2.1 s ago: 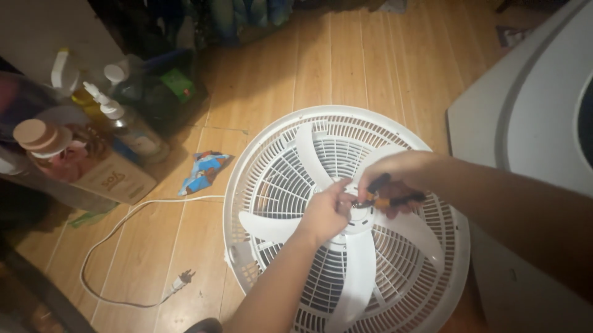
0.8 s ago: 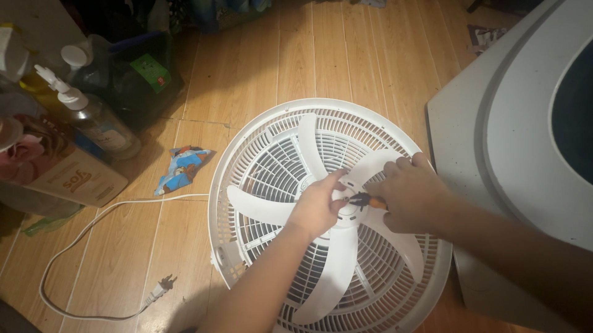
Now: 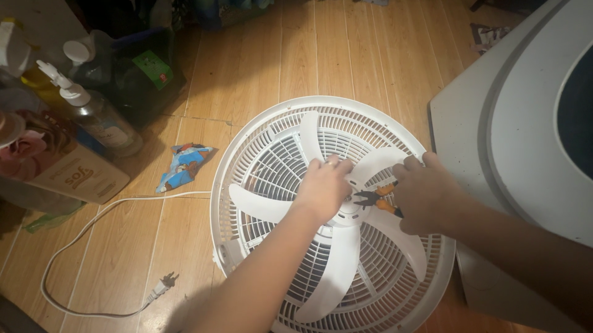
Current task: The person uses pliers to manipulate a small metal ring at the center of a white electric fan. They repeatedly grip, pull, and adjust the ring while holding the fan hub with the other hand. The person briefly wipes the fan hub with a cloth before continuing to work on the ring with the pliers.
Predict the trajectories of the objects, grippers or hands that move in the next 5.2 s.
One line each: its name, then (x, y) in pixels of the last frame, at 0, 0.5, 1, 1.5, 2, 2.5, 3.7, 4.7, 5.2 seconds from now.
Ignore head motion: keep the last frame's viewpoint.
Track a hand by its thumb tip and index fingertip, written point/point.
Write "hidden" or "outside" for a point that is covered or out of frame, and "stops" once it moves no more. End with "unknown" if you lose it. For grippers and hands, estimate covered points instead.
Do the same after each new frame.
left hand: (344, 195)/(346, 197) (243, 120)/(242, 113) (292, 155)/(287, 130) (343, 210)/(348, 199) (344, 206)/(347, 200) (343, 209)/(347, 201) (329, 177)/(332, 167) (348, 201)/(346, 170) (351, 214)/(338, 175)
right hand: (409, 224)/(416, 210) (409, 232)/(406, 218) (402, 228)/(410, 216) (404, 229)/(412, 215) (408, 220)/(412, 210) (401, 217)/(402, 204) (395, 211)/(393, 222) (351, 193)/(349, 187) (346, 204)/(339, 190)

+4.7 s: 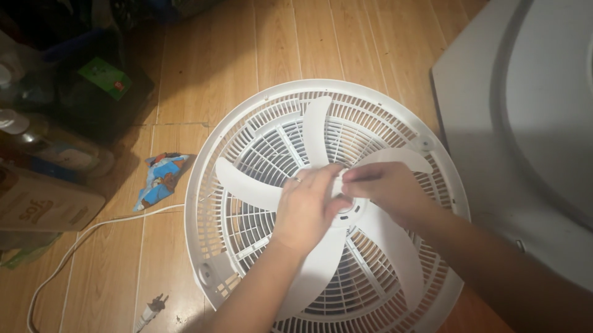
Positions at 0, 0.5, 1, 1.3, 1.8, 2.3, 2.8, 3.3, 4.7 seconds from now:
left hand: (346, 202)/(338, 168) (352, 214)/(333, 171) stops
right hand: (349, 190)/(347, 182) (345, 203)/(336, 188) (346, 200)/(341, 191) (338, 197)/(343, 191) (349, 203)/(341, 187) (338, 198)/(355, 200) (349, 203)/(342, 196) (347, 203)/(343, 196) (348, 197)/(343, 190)

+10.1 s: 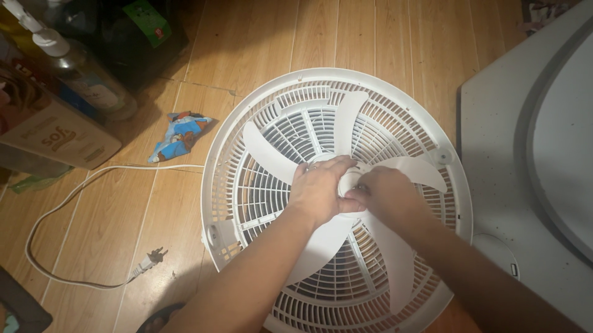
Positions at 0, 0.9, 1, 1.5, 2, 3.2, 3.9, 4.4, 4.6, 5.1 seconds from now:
left hand: (360, 211)/(353, 163) (359, 210)/(353, 162) (359, 210)/(354, 163) (364, 211)/(355, 161) (366, 209)/(356, 160) (367, 203)/(356, 154) (371, 202)/(356, 152) (368, 202)/(356, 151) stops
right hand: (352, 194)/(361, 192) (356, 196)/(363, 178) (356, 193)/(364, 177) (355, 177)/(364, 175) (362, 187)/(361, 185) (369, 184)/(361, 178) (366, 186)/(366, 174) (364, 184)/(363, 176) stops

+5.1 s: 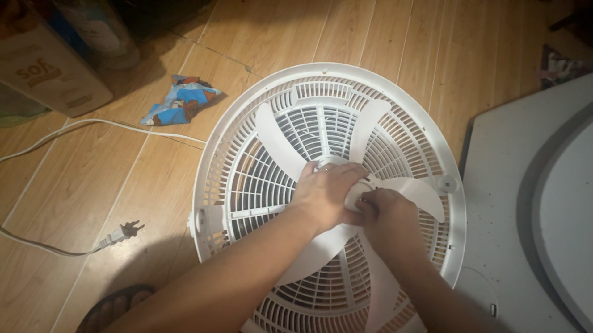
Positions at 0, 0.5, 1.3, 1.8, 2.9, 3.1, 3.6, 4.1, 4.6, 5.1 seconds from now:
orange and black pliers: hidden hidden (388, 224) (382, 233) (384, 227) (398, 213) (453, 215) (370, 223) (373, 216) (370, 215)
small metal ring: (360, 201) (357, 198) (352, 194) stops
white five-blade fan rotor: (358, 201) (354, 200) (351, 195) stops
left hand: (363, 221)/(364, 171) (355, 221)/(366, 172) (348, 203)/(347, 187) (334, 198)/(345, 193) (342, 200)/(349, 191) (343, 199)/(350, 193) (349, 198)/(348, 189) (344, 197)/(348, 190) (340, 195)/(348, 190) (339, 190)/(347, 190)
right hand: (362, 202)/(366, 198) (352, 195)/(365, 208) (378, 233)/(397, 226) (375, 243)/(396, 235) (391, 222)/(385, 241) (397, 229)/(385, 216) (442, 233)/(433, 208) (363, 256)/(377, 248) (371, 248)/(378, 240) (373, 247)/(381, 236)

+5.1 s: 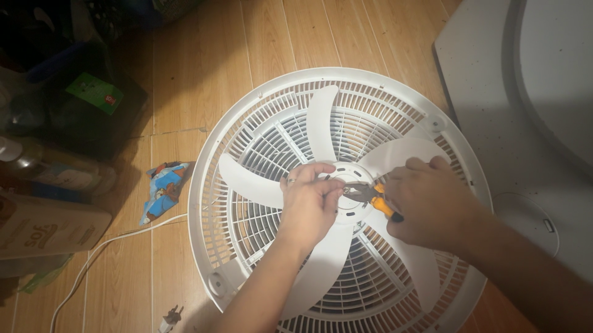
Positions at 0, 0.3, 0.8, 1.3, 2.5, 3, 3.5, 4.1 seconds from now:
orange and black pliers: (378, 197) (374, 202) (373, 199) (370, 202) (382, 190) (388, 208) (383, 211) (388, 201)
left hand: (337, 193)/(343, 188) (338, 193)/(344, 187) (339, 194)/(344, 191) (341, 192)/(345, 187) (320, 195)/(326, 175) (358, 236)/(339, 169) (356, 240)/(320, 150) (354, 239)/(323, 153)
right hand: (398, 224)/(400, 209) (387, 225)/(383, 197) (396, 219)/(387, 196) (385, 224)/(389, 207) (384, 213)/(398, 177) (393, 233)/(398, 206) (397, 232)/(400, 219) (391, 219)/(391, 195)

